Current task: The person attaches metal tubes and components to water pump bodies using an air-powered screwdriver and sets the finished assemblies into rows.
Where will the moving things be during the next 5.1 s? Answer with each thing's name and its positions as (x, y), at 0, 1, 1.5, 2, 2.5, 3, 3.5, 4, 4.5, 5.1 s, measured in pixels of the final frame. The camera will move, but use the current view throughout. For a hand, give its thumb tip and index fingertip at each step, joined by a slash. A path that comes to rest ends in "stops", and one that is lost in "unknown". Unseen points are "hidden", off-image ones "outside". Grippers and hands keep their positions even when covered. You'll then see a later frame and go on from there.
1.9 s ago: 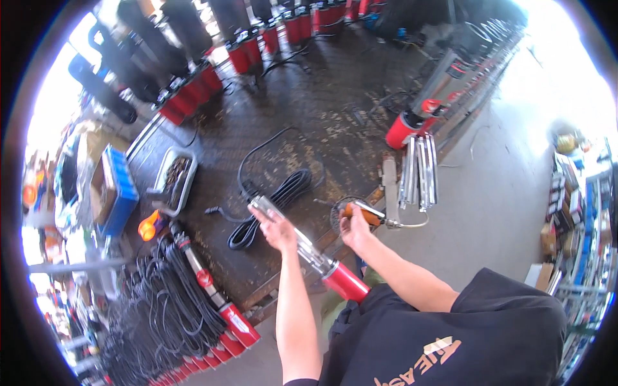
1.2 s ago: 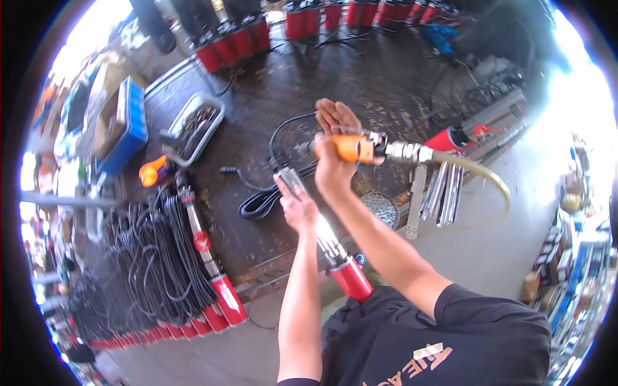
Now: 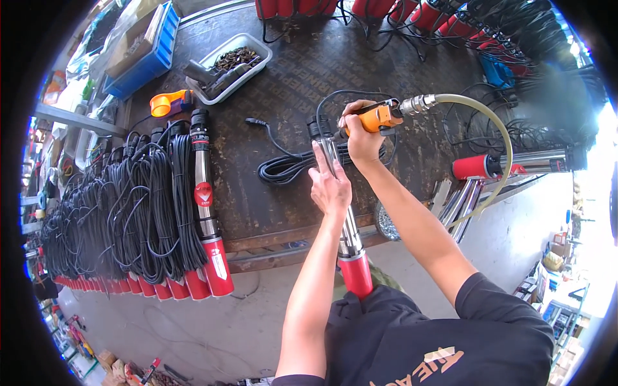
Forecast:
orange air screwdriver: (376, 119) (370, 117) (372, 114) (359, 117) (470, 232) (502, 297) (498, 283) (497, 284) (475, 289) (400, 250)
left hand: (336, 162)/(312, 145) (346, 162)/(323, 142) (346, 161)/(324, 141) (347, 161)/(313, 155) (378, 174)/(367, 157) (401, 208)/(396, 208) (401, 208)/(400, 207) (409, 230)/(410, 238) (391, 241)/(392, 251) (347, 233)/(354, 235)
right hand: (347, 116)/(352, 108) (340, 116)/(343, 107) (343, 114)/(346, 103) (331, 119)/(333, 114) (441, 192)/(451, 187) (487, 270)/(495, 268) (477, 262)/(487, 255) (476, 263)/(485, 254) (453, 271)/(460, 262) (378, 237)/(383, 231)

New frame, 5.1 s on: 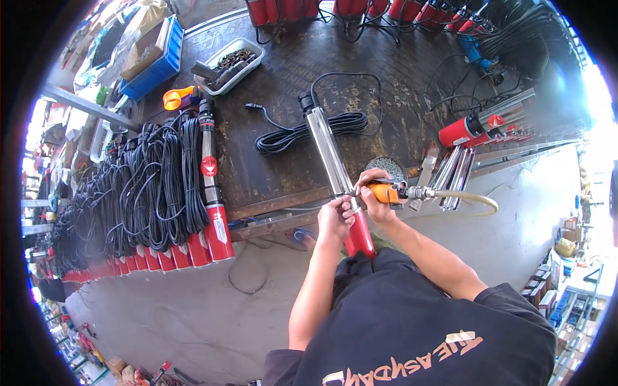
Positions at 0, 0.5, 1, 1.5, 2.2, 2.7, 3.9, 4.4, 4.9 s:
orange air screwdriver: (382, 193) (377, 183) (404, 200) (409, 211) (382, 187) (377, 186) (394, 181) stops
steel pump with red base: (337, 175) (337, 180) (337, 180) (337, 180) (332, 179) (333, 181) (282, 161) (245, 160) (238, 167)
coiled black power cable: (311, 132) (311, 132) (311, 132) (311, 132) (311, 132) (311, 132) (311, 132) (314, 134) (288, 54)
left hand: (339, 197)/(345, 198) (316, 202)/(324, 201) (341, 206)/(346, 208) (339, 206)/(346, 209) (335, 197)/(342, 199) (339, 203)/(338, 213) (308, 185)/(278, 180) (264, 182)/(238, 175) (254, 182)/(238, 168)
right hand: (363, 188)/(366, 181) (355, 183)/(359, 177) (387, 197)/(389, 182) (393, 204)/(396, 190) (366, 182)/(370, 173) (357, 183)/(362, 177) (346, 141)/(342, 143) (329, 140)/(323, 123) (313, 102)/(289, 74)

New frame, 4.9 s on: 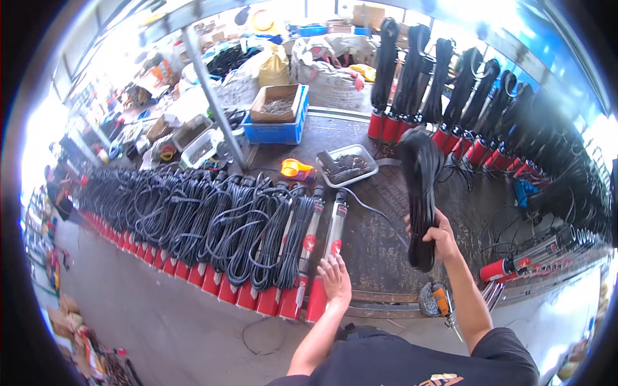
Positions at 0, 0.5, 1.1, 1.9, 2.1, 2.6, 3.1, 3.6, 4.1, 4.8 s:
steel pump with red base: (521, 261) (521, 261) (521, 261) (529, 251) (519, 252) (512, 245) (420, 254) (418, 311) (402, 313) (334, 310)
coiled black power cable: (421, 198) (354, 225) (312, 247) stops
coiled black power cable: hidden hidden hidden hidden hidden hidden (570, 167) (394, 218) (391, 243) (391, 243)
left hand: (337, 269)/(332, 254) (323, 242)/(332, 243) (339, 286)/(336, 282) (567, 234)/(566, 221) (557, 228)/(557, 218) (562, 208)/(563, 194) (478, 209)/(472, 199) (475, 346)/(489, 327) outside/(448, 353) (304, 349)/(292, 323)
right hand: (427, 237)/(416, 211) (365, 214)/(349, 205) (342, 276)/(356, 256) (470, 295)/(487, 304) (469, 295)/(487, 303) (489, 247)/(513, 245) (552, 176)/(561, 183) (447, 234)/(451, 226) (401, 182)/(405, 171) (385, 273)/(374, 274)

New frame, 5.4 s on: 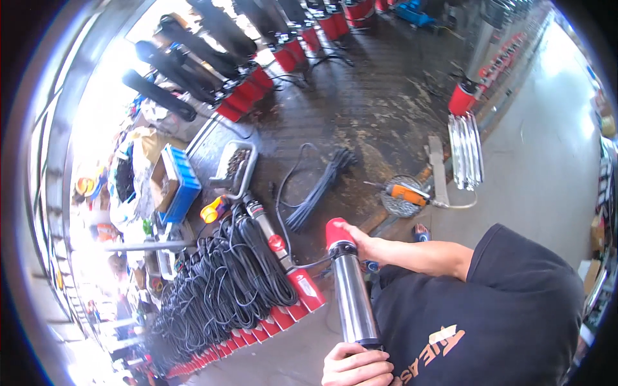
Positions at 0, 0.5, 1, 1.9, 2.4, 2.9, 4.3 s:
steel pump with red base: (351, 289) (387, 284) (382, 298) (385, 301) (379, 302) (319, 292) (332, 215)
flat metal mesh strip: (437, 169) (437, 169) (444, 159) (372, 252) (364, 251) hidden (342, 232)
left hand: (394, 380)/(389, 374) (444, 366)/(446, 353) (330, 288)/(328, 281) (361, 282)/(361, 264) (364, 277)/(356, 264) (344, 270)/(337, 260) (336, 233)/(339, 238)
right hand: (335, 221)/(333, 237) (419, 187)/(418, 177) (446, 121)/(448, 113) (392, 260)/(377, 252) (380, 255)/(379, 250) (361, 265)/(332, 253) (350, 228)/(349, 228)

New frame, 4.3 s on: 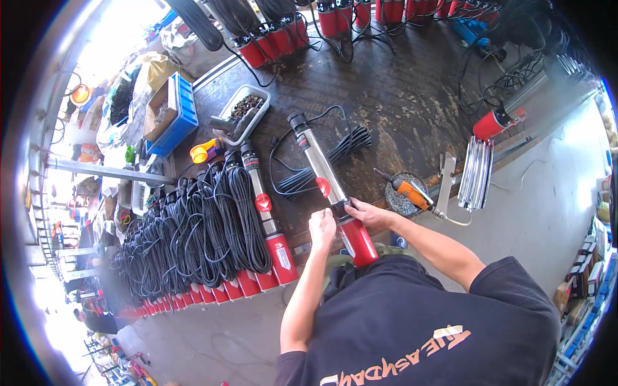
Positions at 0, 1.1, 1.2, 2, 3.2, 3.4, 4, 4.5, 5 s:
left hand: (328, 208)/(328, 214) (329, 202)/(326, 214) (330, 202)/(326, 213) (346, 214)/(330, 210) (361, 222)/(333, 211) (357, 221)/(334, 209) (350, 214)/(348, 208) stops

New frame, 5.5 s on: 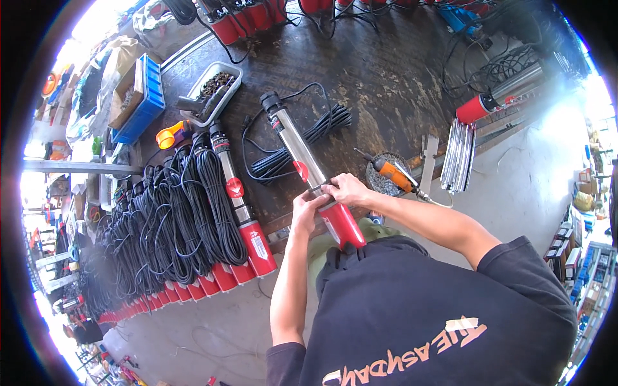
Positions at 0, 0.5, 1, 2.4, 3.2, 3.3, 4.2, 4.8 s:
orange air screwdriver: (394, 175) (394, 175) (387, 170) (399, 172) (375, 169) (375, 168) (371, 167) (369, 169)
left hand: (326, 196)/(324, 189) (333, 193)/(320, 188) (338, 187)/(317, 185) (329, 190)/(316, 186) (333, 189)/(319, 184) stops
right hand: (324, 188)/(331, 190) (329, 188)/(333, 190) (382, 188)/(385, 188) (386, 159)/(383, 162) (350, 164)/(355, 155) (352, 164)/(357, 155) (349, 162)/(356, 154) (343, 168)/(346, 164)

